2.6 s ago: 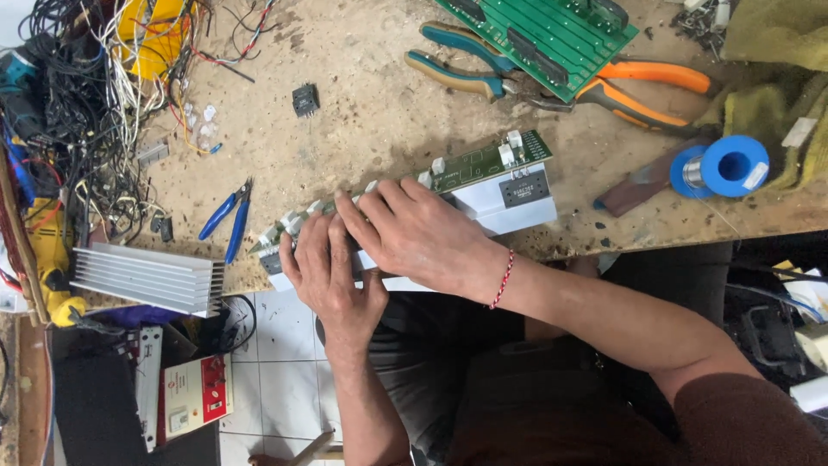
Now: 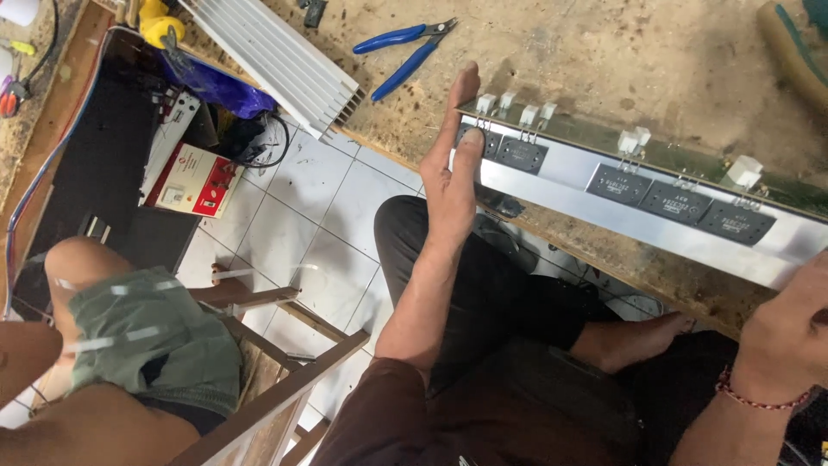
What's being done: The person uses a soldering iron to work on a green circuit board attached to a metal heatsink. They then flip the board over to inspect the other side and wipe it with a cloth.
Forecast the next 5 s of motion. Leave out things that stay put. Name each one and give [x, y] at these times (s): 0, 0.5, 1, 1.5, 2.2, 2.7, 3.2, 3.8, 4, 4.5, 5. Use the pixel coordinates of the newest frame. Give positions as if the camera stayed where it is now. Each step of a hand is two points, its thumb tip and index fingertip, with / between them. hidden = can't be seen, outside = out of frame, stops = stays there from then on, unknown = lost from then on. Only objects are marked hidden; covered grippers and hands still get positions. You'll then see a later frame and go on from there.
long green circuit board on metal heatsink: [660, 188] [667, 185] [707, 201] [672, 215] [650, 247] [638, 246] [643, 245] [626, 258] [625, 272] [613, 250] [606, 245]
left hand: [475, 133]/[460, 79] [482, 130]/[472, 73] [486, 133]/[488, 79] [458, 178]/[434, 154] [459, 209]/[425, 172] [459, 211]/[455, 180] [504, 231]/[520, 243] [544, 231]/[523, 236] [541, 231]/[510, 240] [483, 212]/[504, 230] outside

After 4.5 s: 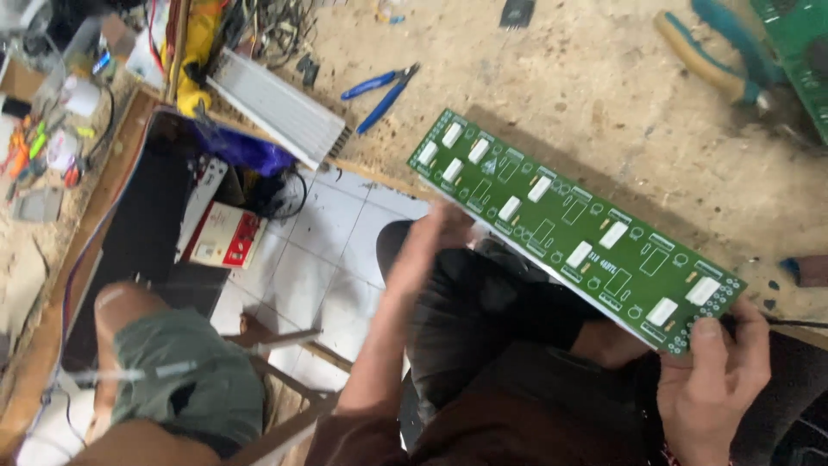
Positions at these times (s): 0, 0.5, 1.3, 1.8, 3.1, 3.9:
long green circuit board on metal heatsink: [567, 230] [563, 228] [580, 234] [562, 232] [489, 241] [528, 23]
small black power transistor: [517, 12] [518, 7] [332, 52] hidden [317, 63] [317, 63]
left hand: [439, 202]/[469, 223] [508, 20]/[524, 9] [335, 61]/[332, 44] unknown
right hand: [707, 322]/[725, 295] [701, 321]/[715, 295] [710, 328]/[720, 300] [695, 326]/[716, 298] [558, 430]/[571, 354] [565, 373]/[583, 331]

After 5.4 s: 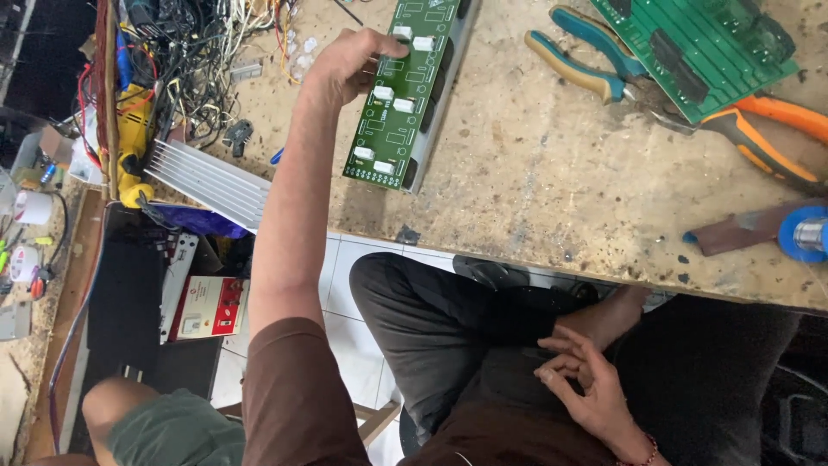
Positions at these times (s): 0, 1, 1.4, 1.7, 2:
left hand: [404, 56]/[403, 51] [469, 54]/[404, 51] [478, 81]/[388, 25] [460, 94]/[391, 31] [448, 87]/[411, 60]

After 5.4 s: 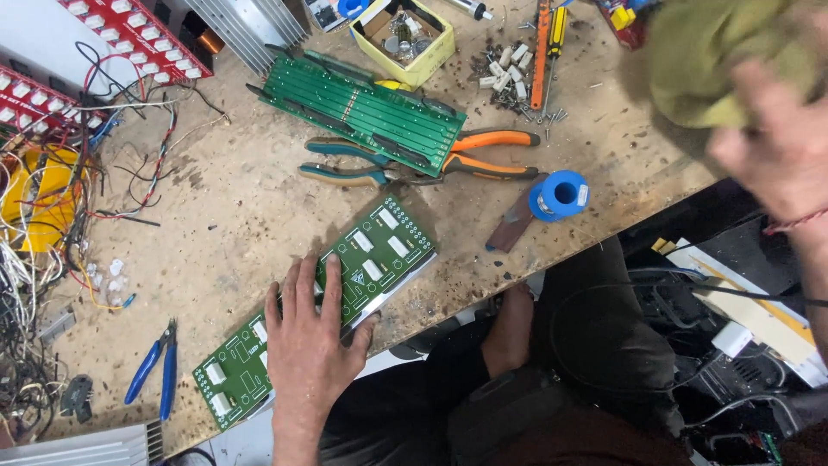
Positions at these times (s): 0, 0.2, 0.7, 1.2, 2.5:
yellow-green cloth: [724, 58] [709, 67] [702, 54] [672, 51] [672, 51]
right hand: [716, 113]/[746, 65] [685, 144]/[680, 139] [663, 135]/[683, 92] [502, 39]/[492, 40] [462, 67]/[457, 60]

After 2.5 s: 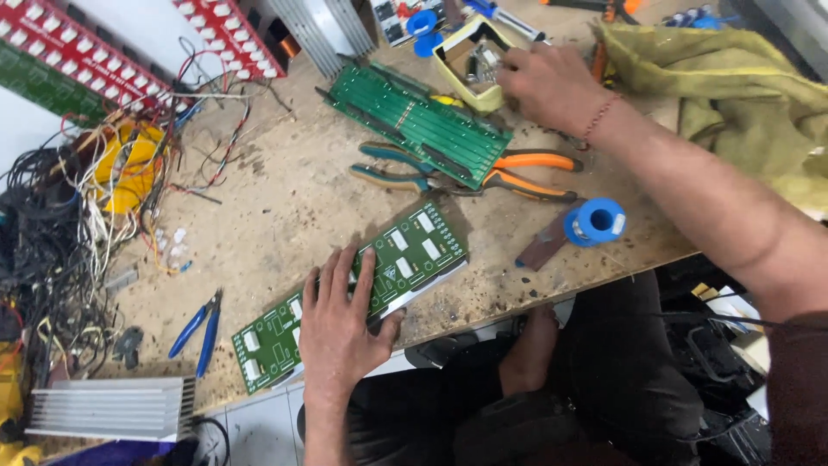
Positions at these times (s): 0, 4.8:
long green circuit board on metal heatsink: [352, 298] [353, 279]
left hand: [400, 310]/[370, 250] outside
right hand: [516, 89]/[512, 82] [484, 246]/[472, 235]

